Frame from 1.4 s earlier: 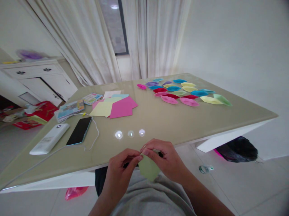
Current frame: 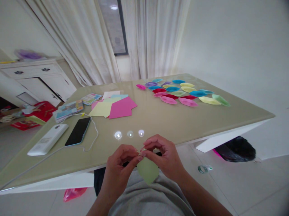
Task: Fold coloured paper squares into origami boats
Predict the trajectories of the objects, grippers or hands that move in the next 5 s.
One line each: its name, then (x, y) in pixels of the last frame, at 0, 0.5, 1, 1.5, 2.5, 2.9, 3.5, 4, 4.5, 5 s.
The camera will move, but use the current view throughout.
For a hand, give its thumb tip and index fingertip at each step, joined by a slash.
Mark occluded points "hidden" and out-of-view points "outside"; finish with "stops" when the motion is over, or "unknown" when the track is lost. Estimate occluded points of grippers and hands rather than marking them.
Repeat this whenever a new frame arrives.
light green folded paper: (148, 169) (148, 168) (150, 168) (140, 153) (140, 140) (140, 137) (138, 139) (139, 140) (138, 145) (139, 143)
left hand: (141, 156)/(137, 155) (142, 155)/(142, 155) (142, 155)/(142, 155) (129, 147)/(128, 147) (129, 144)/(127, 144) (135, 146)/(133, 143) (133, 144)/(133, 145) (135, 145)/(133, 144) (129, 145)/(129, 145) (130, 144)/(130, 145)
right hand: (141, 152)/(144, 146) (142, 149)/(142, 149) (141, 149)/(141, 152) (143, 153)/(143, 152) (150, 137)/(149, 135) (147, 140)/(148, 135) (150, 135)/(149, 139) (149, 135)/(149, 141) (150, 136)/(147, 142) (153, 133)/(148, 138)

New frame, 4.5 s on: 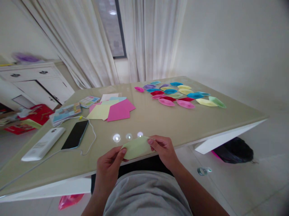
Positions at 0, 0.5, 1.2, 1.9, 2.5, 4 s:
light green folded paper: (136, 148) (137, 146) (137, 146) (138, 145) (137, 142) (135, 142)
left hand: (127, 148)/(127, 148) (128, 147)/(129, 148) (133, 152)/(131, 152) (129, 146)/(129, 148) (128, 146)/(126, 141) (125, 148)/(128, 146)
right hand: (148, 139)/(145, 145) (151, 136)/(147, 141) (155, 135)/(147, 145) (148, 140)/(146, 143) (147, 139)/(146, 135) (148, 142)/(141, 140)

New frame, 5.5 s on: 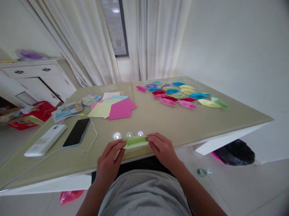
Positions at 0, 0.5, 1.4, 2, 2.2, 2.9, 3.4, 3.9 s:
left hand: (122, 148)/(126, 144) (126, 150)/(130, 147) (124, 151)/(129, 150) (127, 148)/(128, 149) (128, 148)/(127, 145) (126, 151)/(128, 148) (123, 150)/(128, 149) (125, 151)/(130, 150)
right hand: (150, 141)/(146, 142) (149, 141)/(145, 141) (147, 144)/(144, 145) (144, 144)/(145, 149) (144, 143)/(144, 146) (146, 148)/(143, 145) (147, 147)/(140, 144) (143, 146)/(143, 149)

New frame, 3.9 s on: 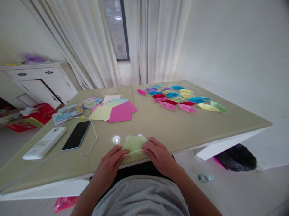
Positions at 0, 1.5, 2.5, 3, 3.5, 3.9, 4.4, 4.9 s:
left hand: (124, 155)/(130, 154) (124, 158)/(126, 151) (127, 153)/(124, 141) (124, 156)/(130, 152) (123, 154)/(129, 153) (125, 157)/(130, 156) (125, 155)/(127, 156) (124, 153)/(127, 151)
right hand: (143, 149)/(143, 153) (149, 143)/(148, 148) (144, 149)/(142, 151) (149, 148)/(142, 147) (144, 151)/(139, 150) (146, 148)/(140, 148) (145, 148)/(139, 146) (143, 149)/(138, 151)

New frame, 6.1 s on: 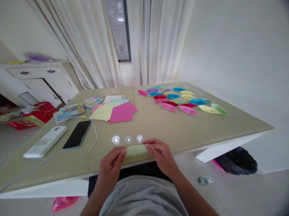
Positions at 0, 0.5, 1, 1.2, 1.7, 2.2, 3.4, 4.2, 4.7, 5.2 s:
light green folded paper: (136, 150) (135, 150) (136, 151) (137, 151) (137, 151) (135, 154) (133, 160) (135, 158) stops
left hand: (125, 152)/(129, 149) (126, 151)/(126, 149) (130, 158)/(130, 151) (126, 161)/(131, 155) (122, 160)/(132, 154) (124, 158)/(128, 158) (131, 165)/(131, 170) (120, 164)/(124, 158) (122, 160)/(127, 154) (121, 159)/(126, 155)
right hand: (147, 144)/(143, 151) (144, 148)/(145, 150) (146, 146)/(147, 148) (147, 147)/(148, 148) (147, 148)/(146, 148) (146, 154)/(142, 154) (141, 159)/(142, 163) (149, 151)/(149, 157) (144, 159)/(143, 158) (146, 156)/(149, 156)

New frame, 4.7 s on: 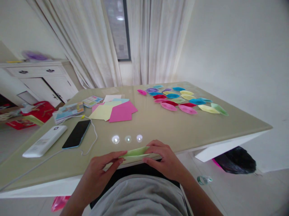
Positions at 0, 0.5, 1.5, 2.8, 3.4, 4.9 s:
light green folded paper: (135, 154) (135, 156) (134, 168) (135, 167) stops
left hand: (122, 160)/(126, 154) (120, 158)/(125, 154) (138, 169)/(138, 161) (132, 167)/(133, 165) (132, 167)/(135, 163) (133, 166)/(137, 158)
right hand: (144, 158)/(143, 157) (146, 155)/(148, 155) (142, 168)/(138, 169) (138, 166)/(136, 169) stops

